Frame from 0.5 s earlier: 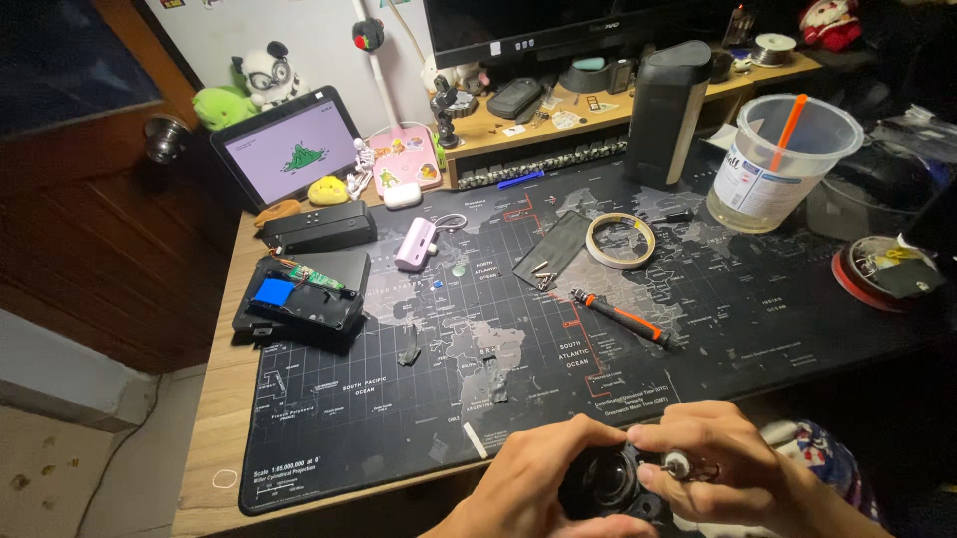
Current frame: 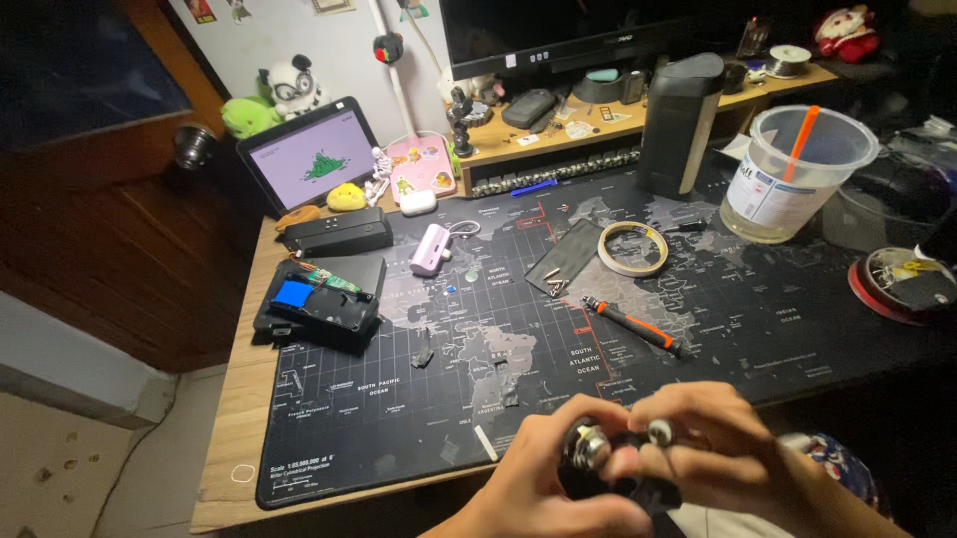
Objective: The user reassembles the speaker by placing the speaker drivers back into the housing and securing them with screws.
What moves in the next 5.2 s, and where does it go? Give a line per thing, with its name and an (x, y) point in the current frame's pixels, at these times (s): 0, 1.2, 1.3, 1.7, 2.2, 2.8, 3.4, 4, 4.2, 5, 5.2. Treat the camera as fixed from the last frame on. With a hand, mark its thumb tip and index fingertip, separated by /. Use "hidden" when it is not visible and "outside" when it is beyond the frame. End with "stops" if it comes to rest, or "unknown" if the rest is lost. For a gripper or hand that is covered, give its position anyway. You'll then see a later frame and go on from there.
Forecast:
black rectangular speaker housing: (636, 486) (546, 355) (541, 351) (564, 339) (570, 341) (562, 338) (568, 352) (569, 357) (569, 359) (568, 357) (576, 365)
small round speaker driver: (586, 445) (482, 327) (481, 325) (456, 278) (451, 285) (457, 293) (462, 285) (459, 269) (458, 270) (463, 270) (472, 274)
screwdriver with red and clear handle: (662, 433) hidden hidden hidden hidden hidden hidden hidden hidden (633, 312) (647, 300)
left hand: (647, 518)/(631, 436) (503, 352)/(502, 306) (499, 348)/(498, 304) (467, 301)/(462, 261) (458, 289)/(463, 288) (469, 304)/(455, 292) (448, 282)/(469, 284) (445, 273)/(470, 260) (446, 275)/(472, 261) (449, 277)/(469, 270) (457, 288)/(468, 267)
right hand: (651, 480)/(619, 463) (548, 311)/(580, 309) (547, 311)/(579, 308) (576, 296)/(608, 296) (592, 299)/(623, 296) (579, 294)/(611, 294) (606, 330)/(602, 309) (600, 368)/(594, 314) (596, 377)/(592, 317) (634, 318)/(593, 284) (627, 300)/(607, 266)

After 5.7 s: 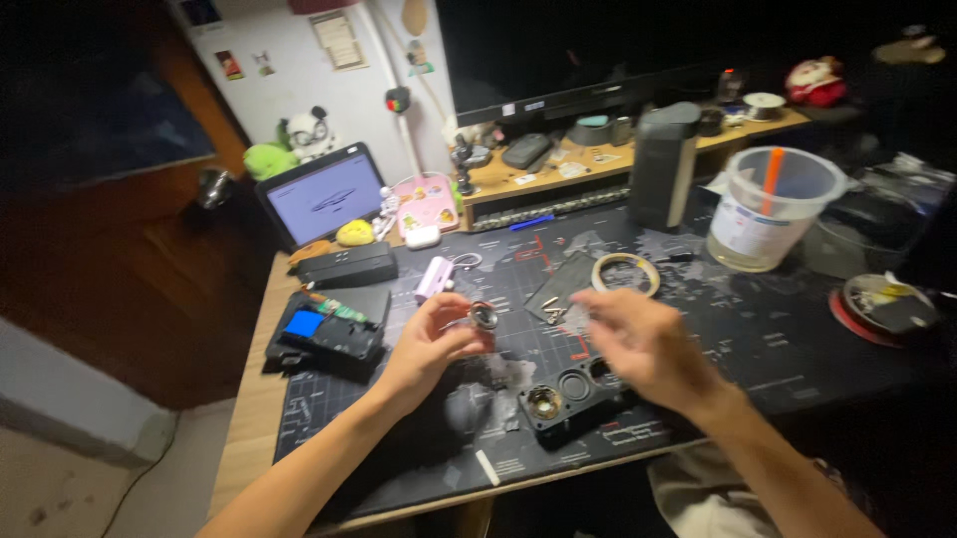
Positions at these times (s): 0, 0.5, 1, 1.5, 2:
small round speaker driver: (483, 315) (468, 328) (469, 347) hidden hidden
screwdriver with red and clear handle: (596, 337) (551, 341) (577, 330) stops
left hand: (479, 330)/(469, 303) (476, 336)/(474, 310) (490, 349)/(492, 339) (488, 356)/(486, 348) (491, 357)/(475, 348)
right hand: (587, 326)/(575, 300) (558, 344)/(550, 337) (569, 254)/(563, 252) (585, 232)/(580, 232) (577, 254)/(566, 249)

